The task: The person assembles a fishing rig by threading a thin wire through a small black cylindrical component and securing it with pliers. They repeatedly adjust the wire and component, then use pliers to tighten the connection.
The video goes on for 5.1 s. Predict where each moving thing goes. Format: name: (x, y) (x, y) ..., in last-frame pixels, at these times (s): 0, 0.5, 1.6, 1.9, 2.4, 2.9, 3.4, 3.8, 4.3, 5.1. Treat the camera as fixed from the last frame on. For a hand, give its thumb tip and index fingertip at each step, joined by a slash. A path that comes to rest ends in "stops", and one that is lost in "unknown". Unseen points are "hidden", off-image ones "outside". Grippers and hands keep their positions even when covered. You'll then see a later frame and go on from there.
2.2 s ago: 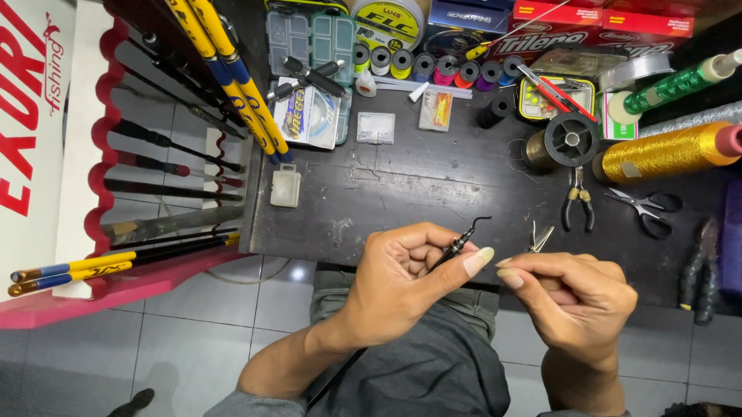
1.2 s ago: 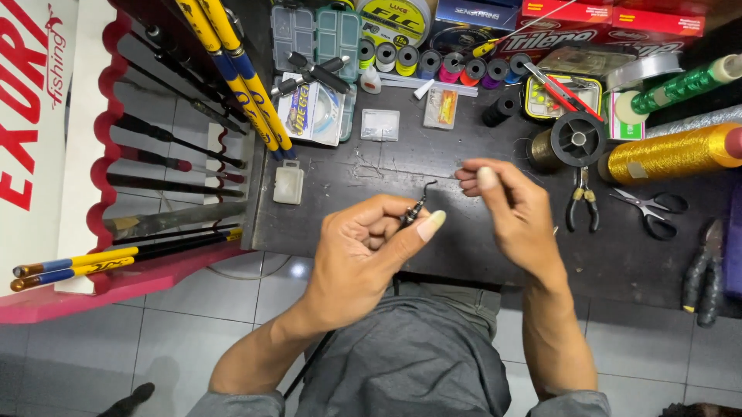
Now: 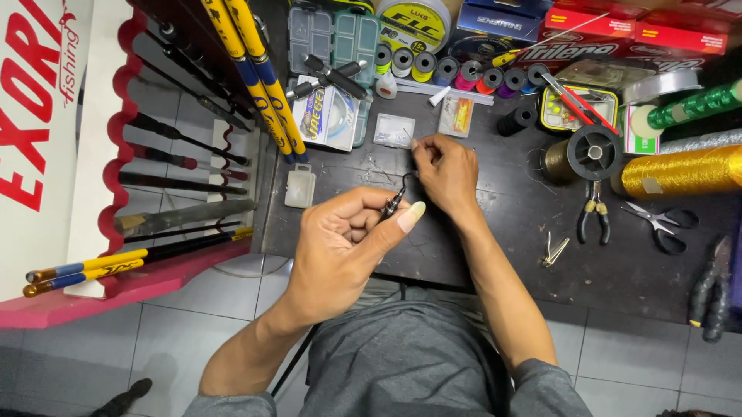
black fishing rod tip section with short cord: (391, 207) (391, 205) (434, 231) (437, 235) (439, 236) (439, 236) (419, 221) (410, 210) (435, 213) (454, 226)
thin metal needle: (410, 137) (408, 137) (462, 250) (460, 251) (464, 252) (463, 252) (480, 180) hidden hidden (405, 161)
left hand: (415, 217)/(408, 217) (414, 215)/(407, 216) (459, 240)/(452, 245) (463, 244)/(453, 248) (463, 245)/(457, 248) (465, 244)/(456, 247) (445, 229)/(436, 235) (431, 218)/(427, 219) (453, 221)/(451, 215) (481, 237)/(474, 240)
right hand: (415, 143)/(418, 154) (412, 142)/(416, 154) (480, 259)/(485, 261) (477, 259)/(479, 261) (480, 259)/(482, 261) (481, 260)/(483, 262) (493, 188)/(491, 196) (408, 162)/(412, 172) (397, 155)/(401, 163) (503, 247)/(482, 237)

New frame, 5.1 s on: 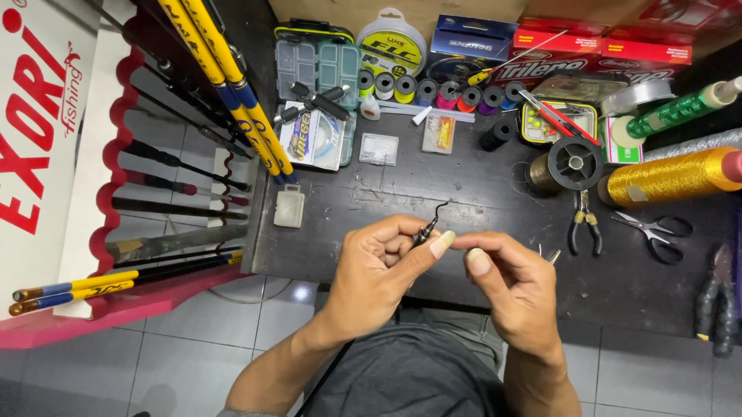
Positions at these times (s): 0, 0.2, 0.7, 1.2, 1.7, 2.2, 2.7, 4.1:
black fishing rod tip section with short cord: (422, 235) (425, 241) (433, 250) (439, 254) (438, 256) (430, 246) (422, 244) (365, 222)
left hand: (448, 244)/(442, 248) (448, 251)/(443, 248) (451, 269)/(423, 264) (454, 274)/(430, 281) (460, 280)/(445, 260) (453, 255)/(450, 257) (444, 254)/(442, 256) (385, 229)/(383, 229)
right hand: (473, 255)/(455, 247) (486, 262)/(477, 264) (500, 270)/(502, 266) (499, 270)/(502, 266) (495, 269)/(499, 266) (484, 262)/(487, 263) (470, 241)/(454, 224) (372, 175)/(391, 182)

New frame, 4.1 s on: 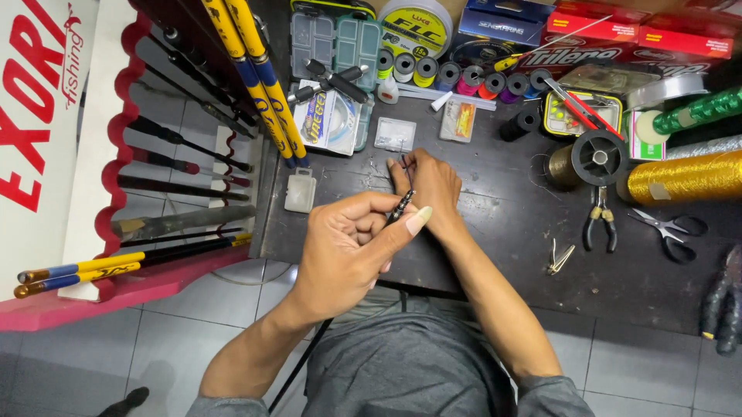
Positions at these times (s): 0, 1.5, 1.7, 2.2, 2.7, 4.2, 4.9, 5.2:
black fishing rod tip section with short cord: (397, 213) (425, 220) (433, 224) (444, 234) (448, 236) (467, 249) (454, 238) (454, 239)
thin metal needle: hidden hidden (464, 168) (467, 247) (473, 249) hidden (397, 169) (397, 169)
left hand: (419, 221)/(414, 221) (445, 232)/(441, 228) (455, 235)/(450, 232) (465, 242)/(462, 239) (469, 245)/(465, 242) (485, 258)/(479, 259) (467, 247)/(468, 235) (471, 249)/(471, 236)
right hand: (389, 161)/(407, 170) (428, 152)/(430, 162) (480, 181)/(479, 191) (484, 260)/(488, 261) (488, 261)/(493, 264) (393, 159)/(400, 172) (476, 171)/(433, 196) (519, 248)/(463, 232)

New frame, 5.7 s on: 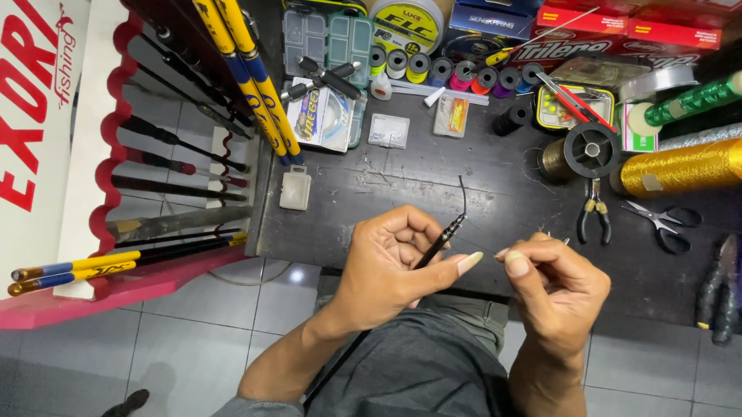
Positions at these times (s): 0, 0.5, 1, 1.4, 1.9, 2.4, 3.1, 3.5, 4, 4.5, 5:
left hand: (471, 264)/(439, 250) (463, 255)/(438, 262) (456, 252)/(446, 228) (451, 241)/(449, 230) (444, 236)/(454, 230) (447, 241)/(442, 225) (450, 253)/(439, 228) (448, 244)/(441, 227) (445, 239)/(450, 231) (446, 239)/(449, 231) (440, 241)/(450, 232)
right hand: (513, 256)/(508, 263) (518, 258)/(513, 259) (522, 261)/(517, 264) (522, 264)/(518, 265) (522, 278)/(522, 279) (514, 267)/(513, 270) (533, 257)/(530, 257) (518, 275)/(522, 278) (509, 276)/(512, 281) (509, 276)/(511, 281) (530, 268)/(532, 271)

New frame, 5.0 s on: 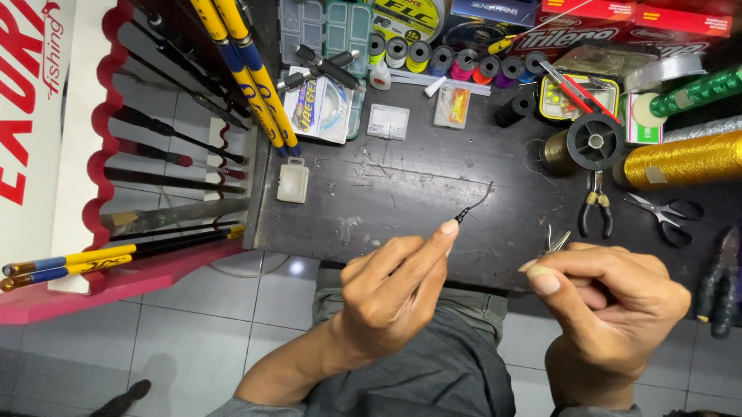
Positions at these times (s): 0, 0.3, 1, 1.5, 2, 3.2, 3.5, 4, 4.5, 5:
black fishing rod tip section with short cord: (452, 226) (451, 224) (446, 231) (444, 234) (450, 237) (454, 242) (450, 241) (443, 235) (399, 206) (370, 184)
left hand: (440, 236)/(450, 227) (437, 232)/(449, 226) (443, 242)/(444, 229) (444, 246)/(430, 214) (454, 263)/(449, 236) (454, 268)/(458, 252) (469, 267)/(470, 246) (471, 244)/(470, 249) (426, 213)/(423, 213) (394, 190)/(392, 192)
right hand: (532, 263)/(535, 266) (533, 257)/(536, 260) (497, 269)/(497, 275) (499, 266)/(500, 269) (506, 262)/(508, 253) (498, 271)/(502, 261) (495, 267)/(498, 259) (491, 258)/(494, 251) (478, 172)/(453, 171) (372, 151)/(389, 159)

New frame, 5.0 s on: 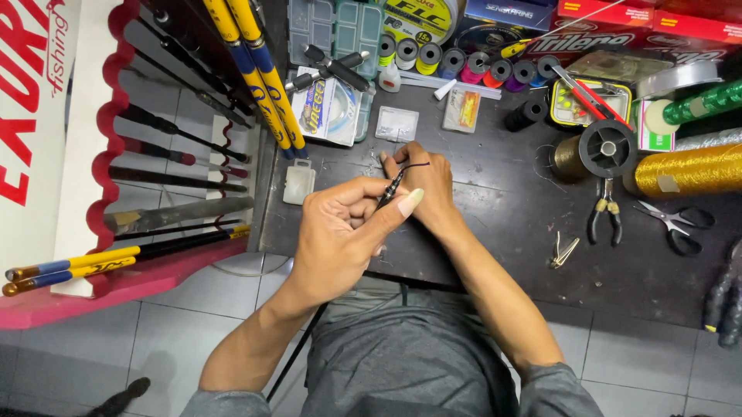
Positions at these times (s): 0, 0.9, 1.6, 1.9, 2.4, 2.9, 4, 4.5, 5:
black fishing rod tip section with short cord: (387, 195) (387, 191) (407, 203) (420, 217) (428, 221) (430, 222) (414, 213) (407, 212) (440, 219)
thin metal needle: hidden hidden (439, 146) (475, 233) (457, 231) (459, 232) hidden hidden hidden
left hand: (412, 202)/(409, 203) (410, 198)/(410, 193) (429, 213)/(427, 207) (442, 223)/(443, 215) (447, 227)/(449, 218) (446, 226)/(448, 218) (434, 219)/(434, 211) (427, 221)/(427, 212) (460, 230)/(458, 223)
right hand: (383, 155)/(398, 163) (424, 141)/(426, 141) (455, 155)/(457, 156) (484, 241)/(493, 236) (468, 236)/(477, 236) (470, 239)/(481, 237) (464, 162)/(468, 165) (450, 142)/(454, 149) (463, 143)/(469, 153)

